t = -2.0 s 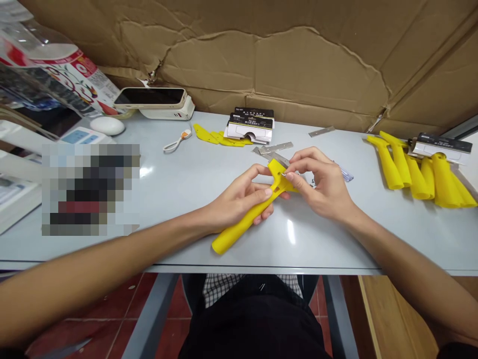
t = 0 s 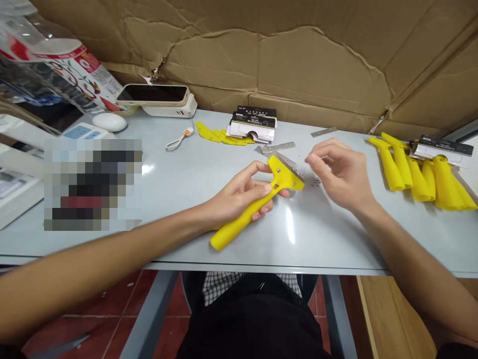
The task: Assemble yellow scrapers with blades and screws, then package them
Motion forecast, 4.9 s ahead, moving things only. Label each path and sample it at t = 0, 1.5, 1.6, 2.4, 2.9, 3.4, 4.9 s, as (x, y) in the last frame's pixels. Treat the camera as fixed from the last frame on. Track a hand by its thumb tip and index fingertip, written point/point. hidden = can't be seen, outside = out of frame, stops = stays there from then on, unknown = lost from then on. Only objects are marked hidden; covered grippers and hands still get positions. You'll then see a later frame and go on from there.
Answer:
left hand: (279, 185)/(271, 177) (272, 179)/(264, 169) (273, 179)/(264, 169) (272, 179)/(264, 174) (272, 179)/(265, 172) (274, 178)/(265, 171) (275, 178)/(265, 165)
right hand: (307, 159)/(307, 167) (313, 174)/(298, 171) (312, 174)/(297, 170) (313, 174)/(302, 172) (316, 178)/(307, 182) (316, 180)/(307, 180) (317, 173)/(315, 166)

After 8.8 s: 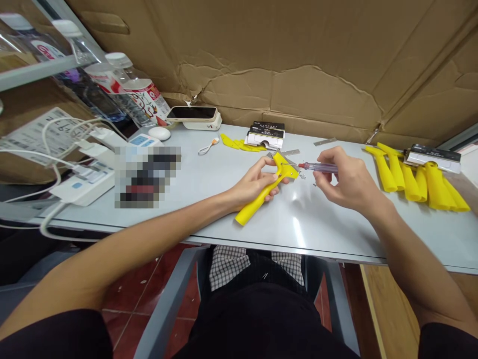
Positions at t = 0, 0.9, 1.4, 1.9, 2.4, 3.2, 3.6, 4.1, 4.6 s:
small clear-handled screwdriver: (311, 167) (309, 166) (310, 166) (311, 167) (311, 168) (311, 170) (313, 170) (311, 172) (331, 167)
right hand: (315, 174)/(317, 166) (313, 171)/(312, 166) (313, 170)/(315, 168) (312, 171)/(315, 168) (312, 173)/(312, 169) (311, 173)/(310, 173) (311, 171)/(311, 175) (311, 176)/(305, 174) (337, 172)/(336, 169)

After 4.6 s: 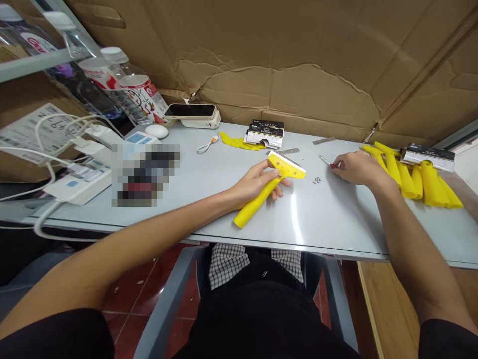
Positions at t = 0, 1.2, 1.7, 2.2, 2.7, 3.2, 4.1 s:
yellow scraper with blade: (265, 190) (286, 182) (287, 181) (287, 182) (304, 162) (342, 138) (325, 151)
black and white packaging card: (266, 131) (266, 131) (267, 130) (258, 117) (270, 126) (297, 178) (301, 183)
left hand: (280, 171)/(281, 170) (280, 164)/(277, 157) (254, 137)/(250, 124) (257, 130)/(251, 125) (261, 136)/(251, 140) (280, 181)/(274, 180) (299, 187)/(292, 161)
right hand: (335, 170)/(334, 168) (277, 197)/(283, 199) (278, 196)/(283, 186) (278, 196)/(283, 186) (294, 170)/(299, 170) (324, 142)/(333, 145) (301, 165)/(308, 163)

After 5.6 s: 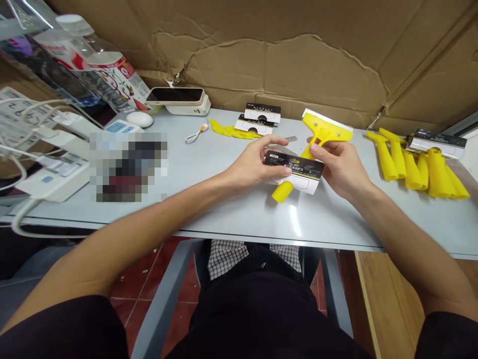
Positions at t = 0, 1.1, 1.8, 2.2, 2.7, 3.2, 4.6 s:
yellow scraper with blade: (307, 155) (286, 167) (289, 164) (284, 166) (279, 177) (274, 196) (267, 191)
black and white packaging card: (294, 171) (281, 143) (283, 141) (272, 131) (268, 140) (270, 160) (268, 158)
left hand: (293, 174)/(289, 146) (280, 146)/(267, 118) (284, 158)/(271, 126) (277, 148)/(265, 116) (265, 147)/(264, 125) (267, 163)/(272, 159) (249, 195)/(252, 178)
right hand: (309, 143)/(309, 147) (284, 179)/(282, 157) (287, 175)/(287, 157) (284, 181)/(279, 164) (281, 194)/(280, 161) (281, 203)/(267, 194) (288, 198)/(287, 176)

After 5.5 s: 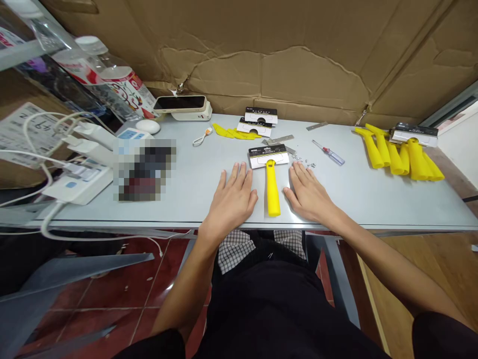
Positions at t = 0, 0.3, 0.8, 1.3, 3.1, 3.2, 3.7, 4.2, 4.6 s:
yellow scraper with blade: (272, 182) (272, 182) (272, 182) (275, 191) (397, 160) (407, 153) stops
black and white packaging card: (268, 155) (268, 155) (268, 155) (267, 155) (408, 131) stops
yellow scraper body: (371, 148) (371, 148) (371, 148) (371, 148) (371, 148) (371, 148) (362, 143) (355, 146) (355, 145)
yellow scraper body: (382, 145) (382, 145) (382, 145) (382, 145) (382, 145) (382, 145) (382, 145) (366, 135) (370, 135)
left hand: (255, 190)/(255, 168) (254, 189)/(253, 167) (253, 188)/(251, 172) (254, 188)/(256, 175) (254, 189)/(253, 178) stops
right hand: (283, 190)/(288, 168) (283, 188)/(290, 168) (283, 177)/(286, 175) (264, 175)/(269, 168) (375, 139)/(387, 141) (365, 148)/(379, 150) (355, 155)/(366, 149) (358, 158)/(359, 151) (359, 155)/(363, 152)

